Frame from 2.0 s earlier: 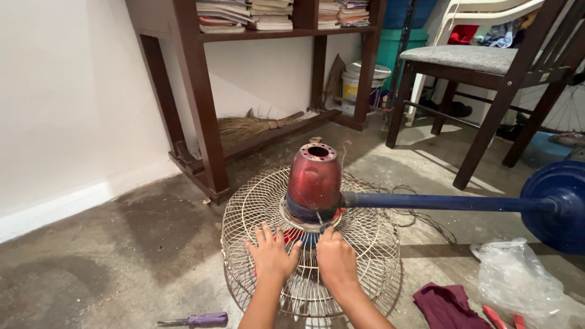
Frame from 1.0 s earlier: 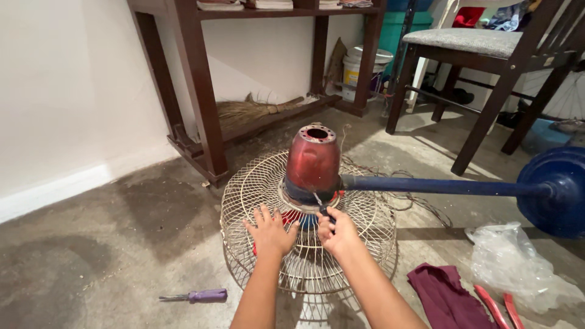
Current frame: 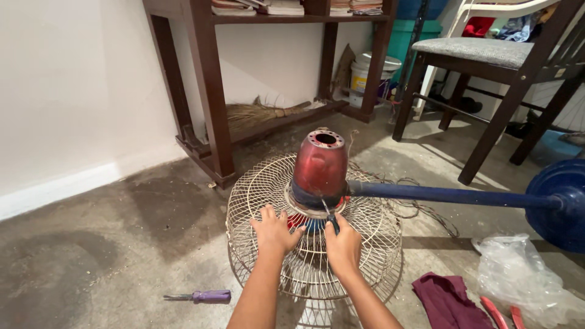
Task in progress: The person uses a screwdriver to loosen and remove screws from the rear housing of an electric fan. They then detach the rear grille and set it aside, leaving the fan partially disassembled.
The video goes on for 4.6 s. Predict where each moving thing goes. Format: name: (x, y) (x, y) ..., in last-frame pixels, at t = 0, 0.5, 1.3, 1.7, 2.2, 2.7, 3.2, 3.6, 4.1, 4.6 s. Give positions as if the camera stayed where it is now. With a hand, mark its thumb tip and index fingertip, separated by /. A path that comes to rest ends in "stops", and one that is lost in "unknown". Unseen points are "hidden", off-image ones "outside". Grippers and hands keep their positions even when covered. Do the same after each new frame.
black-handled screwdriver: (331, 217) (331, 216) (328, 215) (333, 212) (352, 162) (368, 120) (363, 130) (324, 122) (180, 191) (167, 235)
left hand: (304, 229)/(281, 210) (304, 228)/(280, 209) (305, 233)/(280, 208) (305, 234)/(281, 209) (299, 193)/(289, 163) (391, 169)/(390, 136) (392, 175)/(386, 146) (307, 115)/(306, 139) (170, 214)/(164, 215) (159, 246)/(159, 251)
right hand: (329, 222)/(335, 214) (330, 218)/(331, 214) (323, 221)/(329, 222) (329, 210)/(331, 217) (342, 151)/(351, 154) (362, 112)/(360, 115) (350, 125)/(346, 130) (295, 127)/(292, 135) (223, 206)/(214, 192) (197, 237)/(189, 226)

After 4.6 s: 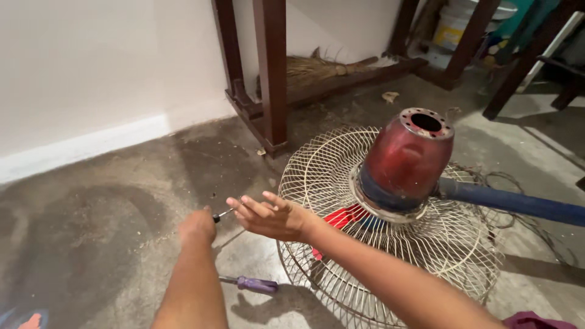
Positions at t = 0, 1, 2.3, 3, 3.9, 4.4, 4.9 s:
electric stand fan with red motor housing and blue pole: (409, 185) (409, 185) (409, 185) (409, 185) (414, 190) (419, 190) (442, 192)
black-handled screwdriver: (218, 218) hidden hidden hidden (242, 229) stops
maroon cloth: (539, 323) (539, 323) outside hidden hidden hidden hidden
left hand: (209, 215)/(209, 218) (223, 215)/(220, 209) (510, 254)/(540, 244) (451, 190)/(476, 171) (398, 190)/(417, 143) (405, 186)/(429, 145) (424, 175)/(454, 141)
right hand: (249, 223)/(242, 210) (513, 118)/(526, 100) outside (579, 274)/outside (501, 231)/(498, 218) (520, 223)/(510, 214) (544, 243)/(539, 230)

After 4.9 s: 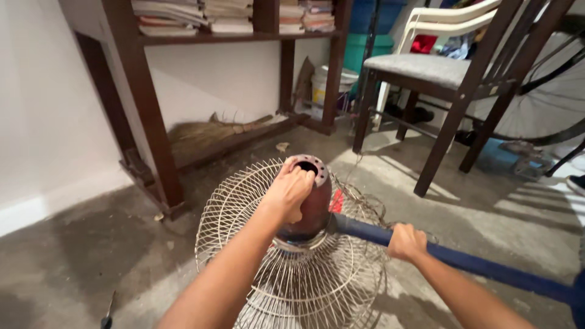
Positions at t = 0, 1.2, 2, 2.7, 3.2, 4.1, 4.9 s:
electric stand fan with red motor housing and blue pole: (311, 221) (316, 197) (295, 229) (295, 227) (289, 227) (285, 234) (324, 218)
left hand: (292, 211)/(306, 180) (293, 192)/(305, 183) (269, 225)/(283, 186) (275, 219)/(292, 179) (205, 287)/(215, 227) (195, 299)/(181, 280) (237, 218)/(204, 225)
right hand: (395, 243)/(392, 234) (399, 228)/(397, 221) (388, 246)/(383, 238) (382, 251)/(374, 242) (359, 278)/(346, 267) (344, 296)/(353, 296) (411, 252)/(408, 265)

